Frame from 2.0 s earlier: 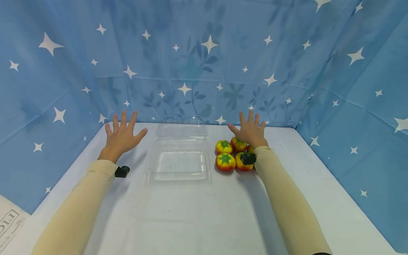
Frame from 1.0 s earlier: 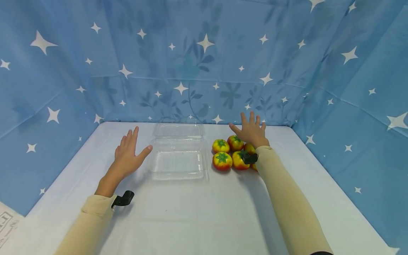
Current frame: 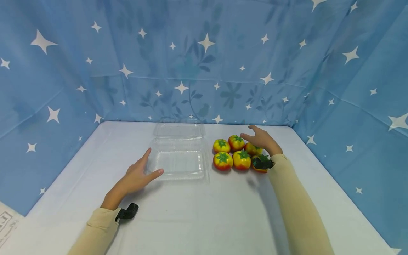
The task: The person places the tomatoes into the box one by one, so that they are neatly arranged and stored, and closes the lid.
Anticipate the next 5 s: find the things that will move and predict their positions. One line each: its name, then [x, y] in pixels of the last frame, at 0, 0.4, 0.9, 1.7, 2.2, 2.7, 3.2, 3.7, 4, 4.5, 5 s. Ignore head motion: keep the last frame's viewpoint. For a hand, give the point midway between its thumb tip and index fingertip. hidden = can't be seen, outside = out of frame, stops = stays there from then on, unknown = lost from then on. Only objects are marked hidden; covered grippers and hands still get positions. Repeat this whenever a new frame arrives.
red and yellow tomato: [254, 149] [254, 149] [254, 149] [257, 146] [260, 140] [258, 133] [240, 125] [212, 120] [193, 122] [178, 132] [168, 142]
right hand: [248, 132] [254, 133] [252, 142] [260, 144] [266, 136] [265, 128] [248, 115] [214, 115] [194, 119] [181, 131] [169, 141]

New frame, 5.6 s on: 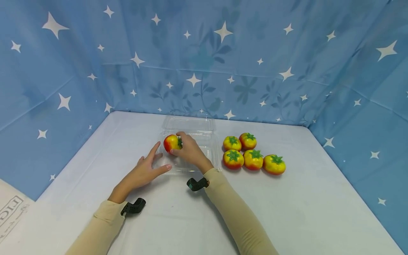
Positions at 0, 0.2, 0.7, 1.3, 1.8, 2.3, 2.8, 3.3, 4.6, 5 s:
right hand: [176, 143] [176, 144] [175, 145] [176, 143] [176, 144] [175, 144] [177, 142] [185, 135] [238, 125] [248, 124]

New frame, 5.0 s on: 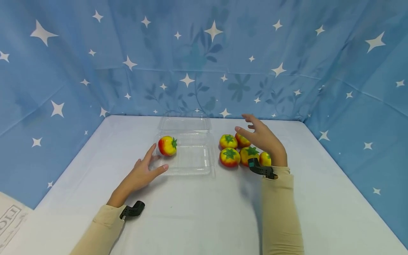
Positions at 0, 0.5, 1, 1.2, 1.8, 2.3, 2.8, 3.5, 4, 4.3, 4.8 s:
red and yellow tomato: [267, 159] [267, 159] [267, 159] [267, 159] [267, 159] [270, 159] [272, 157] [273, 146] [264, 142] [258, 139] [239, 138]
right hand: [242, 121] [249, 134] [261, 144] [264, 147] [268, 154] [267, 157] [270, 153] [274, 141] [266, 137] [258, 134] [240, 133]

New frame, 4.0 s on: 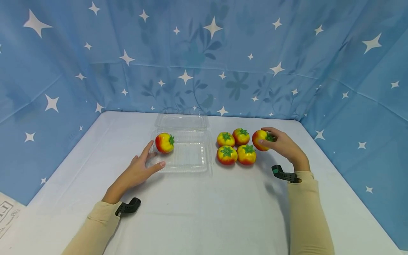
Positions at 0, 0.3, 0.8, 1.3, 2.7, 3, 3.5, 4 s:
red and yellow tomato: [263, 140] [256, 137] [238, 136] [219, 139] [178, 138] [170, 140] [165, 148] [163, 151]
right hand: [263, 135] [256, 133] [238, 131] [218, 135] [178, 135] [171, 136] [165, 145] [163, 148]

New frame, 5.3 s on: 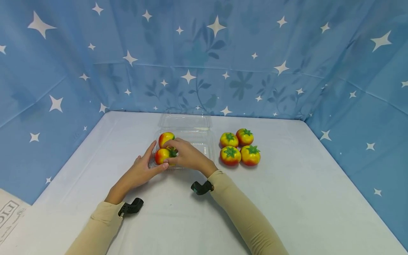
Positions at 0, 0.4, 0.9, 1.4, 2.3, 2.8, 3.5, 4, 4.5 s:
red and yellow tomato: [244, 137] [244, 137] [244, 137] [244, 137] [244, 137] [244, 137] [245, 137] [246, 134] [238, 124]
right hand: [166, 155] [169, 151] [177, 144] [194, 134] [238, 121] [246, 129] [245, 134] [247, 130] [239, 120]

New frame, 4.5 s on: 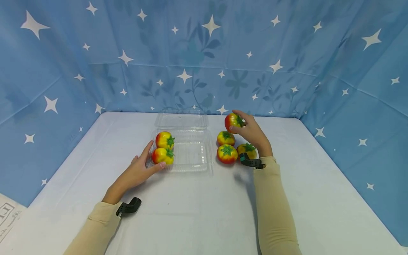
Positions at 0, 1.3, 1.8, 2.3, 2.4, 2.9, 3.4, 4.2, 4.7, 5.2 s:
red and yellow tomato: [234, 123] [195, 131] [185, 137] [182, 140] stops
right hand: [235, 119] [195, 129] [186, 136] [183, 139] [182, 140] [182, 140] [183, 140] [183, 139] [184, 138] [188, 133]

